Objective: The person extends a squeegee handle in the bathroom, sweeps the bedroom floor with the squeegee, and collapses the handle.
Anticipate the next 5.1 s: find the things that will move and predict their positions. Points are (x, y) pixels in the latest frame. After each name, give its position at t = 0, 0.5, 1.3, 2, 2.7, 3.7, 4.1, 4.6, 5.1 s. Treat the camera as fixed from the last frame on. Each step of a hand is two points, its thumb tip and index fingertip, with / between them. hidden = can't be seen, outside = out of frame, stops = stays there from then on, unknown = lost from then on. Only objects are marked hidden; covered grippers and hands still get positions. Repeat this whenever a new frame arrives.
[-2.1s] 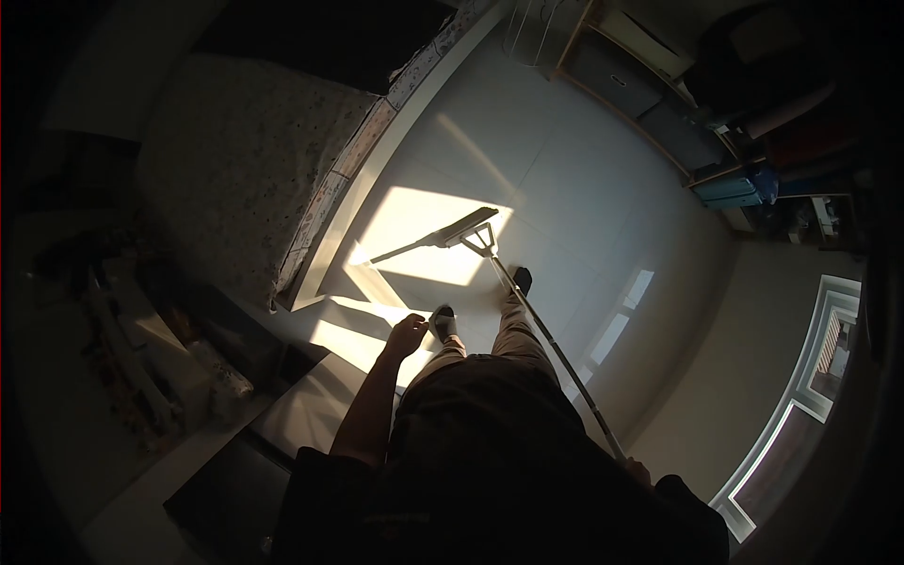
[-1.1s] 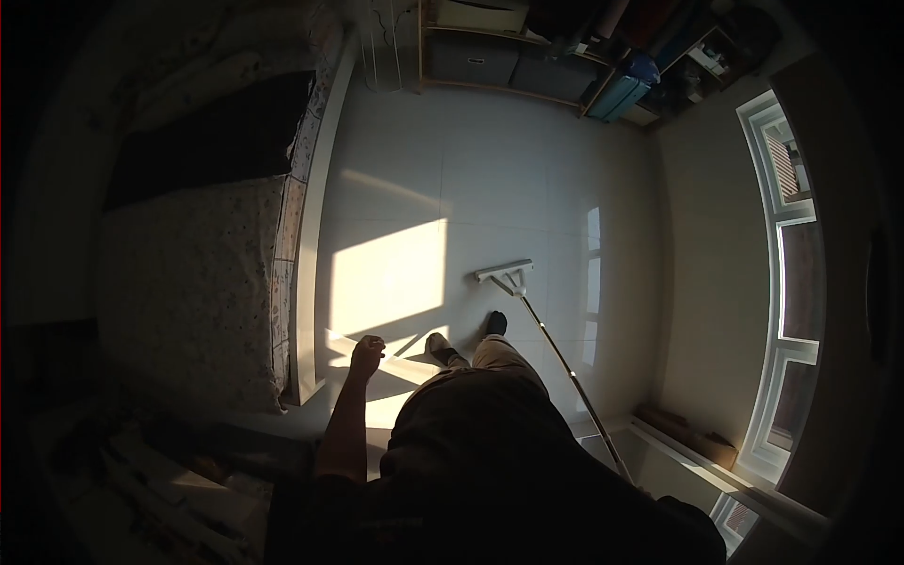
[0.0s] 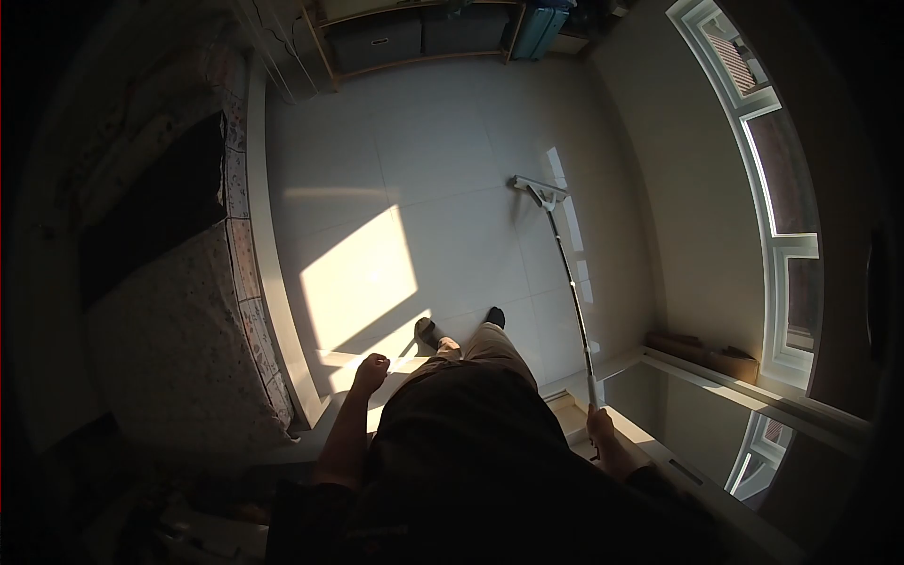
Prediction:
long-handled floor squeegee: (572, 282) (565, 255) (572, 213) (595, 328) (665, 219) (631, 297) (611, 325) (675, 210) (684, 282)
left hand: (386, 361)/(382, 361) (359, 356)/(357, 356) (359, 328)/(355, 327) (394, 330)/(390, 330) (465, 308)/(454, 307) (483, 251)/(473, 247) (468, 239)/(459, 237) (458, 253)/(448, 252) (464, 291)/(451, 286)
right hand: (591, 403)/(596, 415) (573, 344)/(576, 360) (579, 295)/(580, 319) (573, 443)/(574, 454) (670, 285)/(670, 298) (588, 390)/(588, 399) (568, 440)/(570, 449) (676, 263)/(674, 270) (679, 349)/(679, 358)

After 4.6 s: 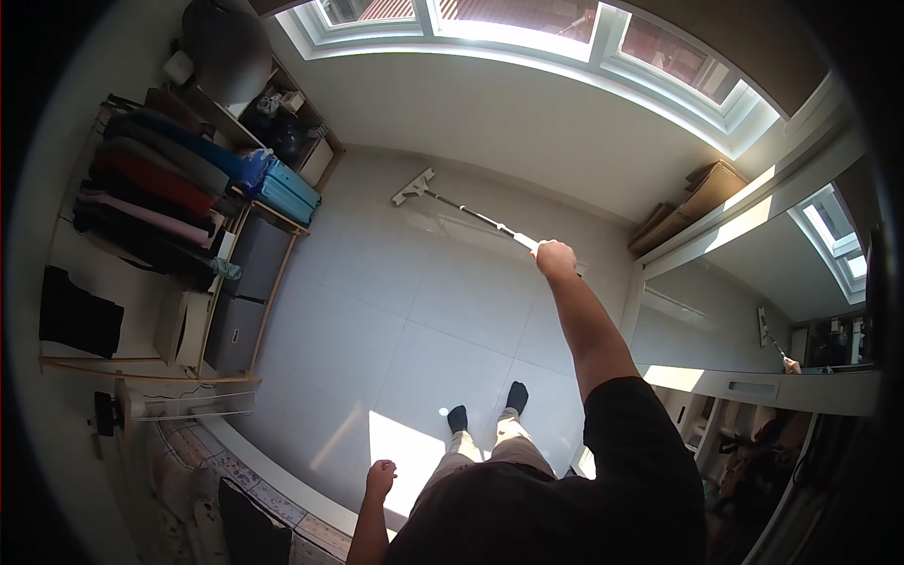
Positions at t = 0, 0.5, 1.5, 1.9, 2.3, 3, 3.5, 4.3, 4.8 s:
long-handled floor squeegee: (482, 219) (572, 240) (601, 412) (619, 388) (550, 502) (633, 336) (573, 462) (559, 355) (521, 322)
left hand: (394, 464)/(392, 464) (428, 471)/(422, 471) (401, 445)/(396, 442) (412, 447)/(407, 441) (432, 459)/(427, 453) (435, 465)/(428, 458) (433, 462)/(427, 458) (432, 486)/(427, 483) (437, 498)/(431, 495)
right hand: (538, 255)/(547, 255) (636, 294)/(646, 294) (569, 513)/(577, 515) (595, 472)/(599, 478) outside (621, 408)/(625, 404) outside/(573, 562) (593, 446)/(599, 424) (556, 392)/(559, 374)

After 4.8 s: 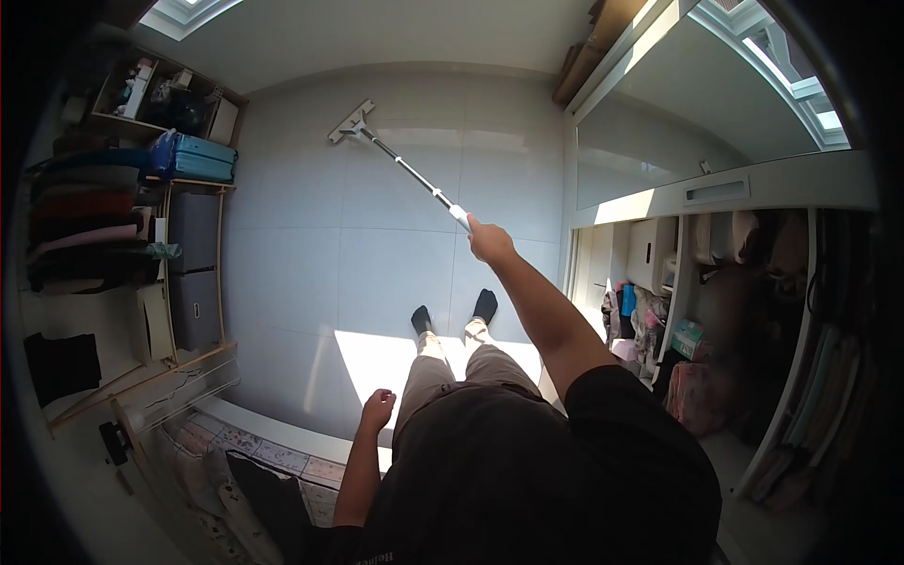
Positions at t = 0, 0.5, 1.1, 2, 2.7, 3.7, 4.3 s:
long-handled floor squeegee: (414, 174) (517, 266) (511, 420) (541, 426) (534, 410) (544, 381) (519, 461)
left hand: (393, 394)/(389, 393) (391, 373)/(387, 368) (361, 406)/(356, 402) (390, 448)/(386, 442) (400, 487)/(393, 479) (400, 495)/(392, 487) (419, 486)/(412, 477)
right hand: (477, 239)/(477, 220) (558, 383)/(569, 365) (494, 526)/(508, 517) (526, 508)/(526, 492) (525, 478)/(530, 474) (536, 436)/(537, 436) (506, 548)/(514, 545)

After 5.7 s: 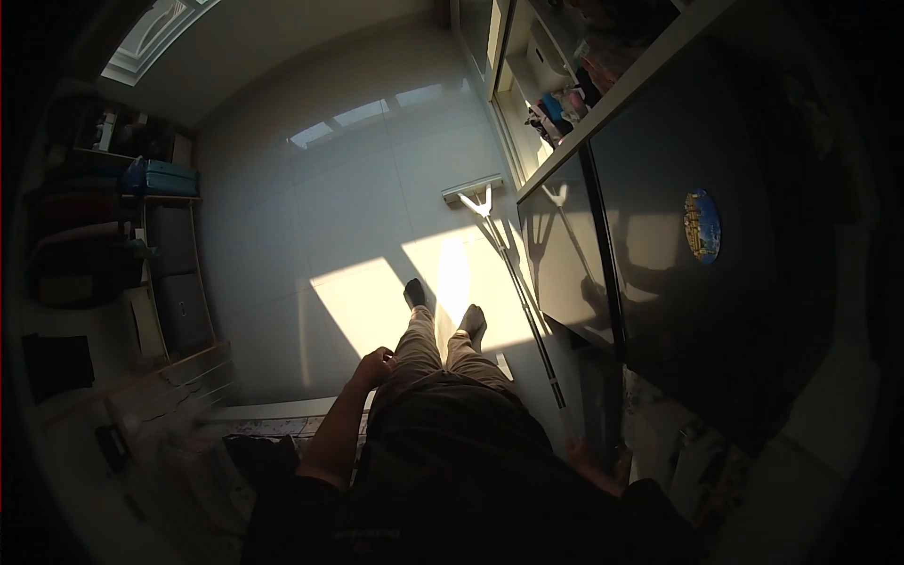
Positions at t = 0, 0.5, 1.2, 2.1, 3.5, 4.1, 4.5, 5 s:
long-handled floor squeegee: (525, 311) (478, 194) (479, 281) (512, 346) (629, 471) (524, 476) (446, 434) (605, 415)
left hand: (397, 360)/(391, 356) (381, 379)/(374, 377) (370, 377)/(367, 376) (365, 374)/(362, 372) (638, 477)/(637, 469) (578, 458)/(571, 466) (482, 418)/(472, 429) (673, 442)/(668, 431)
right hand: (565, 433)/(577, 433) (519, 287)/(528, 299) (553, 411)/(568, 411) (566, 471)/(584, 466) (651, 537)/(662, 536) (605, 527)/(612, 524) (504, 466)/(506, 462) (754, 436)/(751, 433)

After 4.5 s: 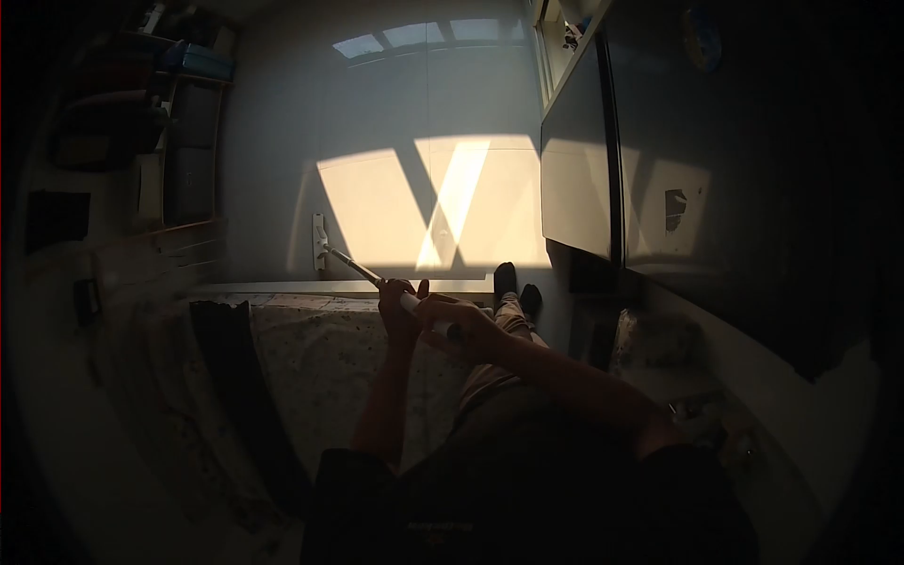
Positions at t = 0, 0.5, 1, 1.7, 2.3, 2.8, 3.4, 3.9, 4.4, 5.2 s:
long-handled floor squeegee: (373, 278) (583, 317) (461, 310) (554, 330) (633, 440) (617, 466) (591, 473) (566, 471) (547, 518) (535, 513)
left hand: (428, 285)/(413, 295) (668, 380)/(665, 360) (527, 349)/(527, 335) (610, 363)/(606, 351) (638, 461)/(645, 451) (611, 487)/(621, 478) (576, 506)/(585, 500) (558, 491)/(570, 482) (529, 537)/(546, 524) (506, 527)/(506, 516)
right hand: (429, 338)/(431, 329) (772, 417)/(769, 410) (582, 396)/(593, 388) (677, 437)/(688, 421) (668, 529)/(681, 527) (633, 549)/(644, 547) (584, 560)/(590, 561) (558, 532)/(565, 517) outside outside

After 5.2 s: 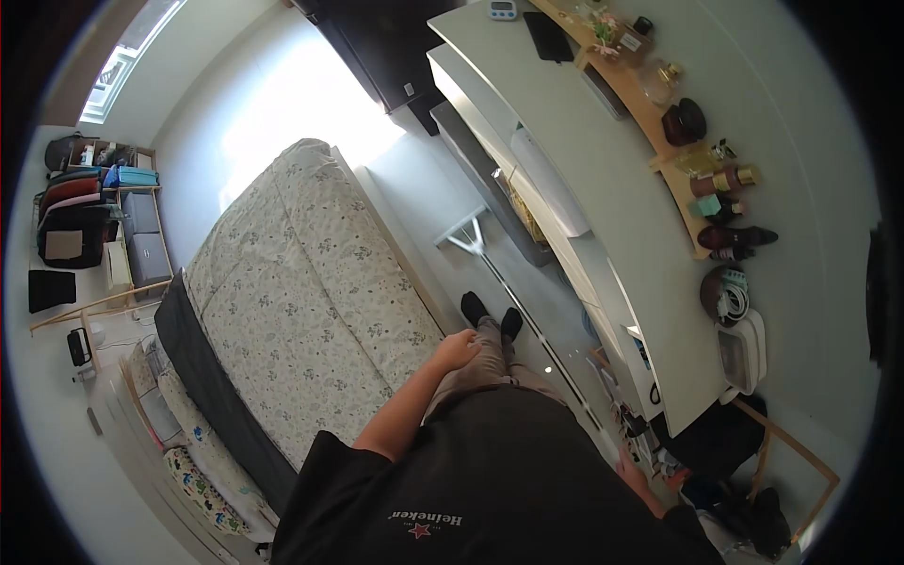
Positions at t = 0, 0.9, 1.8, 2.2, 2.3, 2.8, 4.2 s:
long-handled floor squeegee: (541, 336) (475, 236) (491, 263) (501, 280) (483, 257) (427, 204) (520, 286)
left hand: (480, 345)/(475, 334) (434, 335)/(429, 331) (439, 338)/(435, 331) (423, 351)/(418, 345) (419, 353)/(412, 346) (422, 352)/(417, 348) (446, 367)/(441, 362)
right hand: (618, 464)/(622, 447) (564, 373)/(567, 368) (573, 375)/(576, 354) (591, 402)/(598, 404) (573, 374)/(582, 376) (485, 281)/(495, 284) (602, 393)/(608, 373)

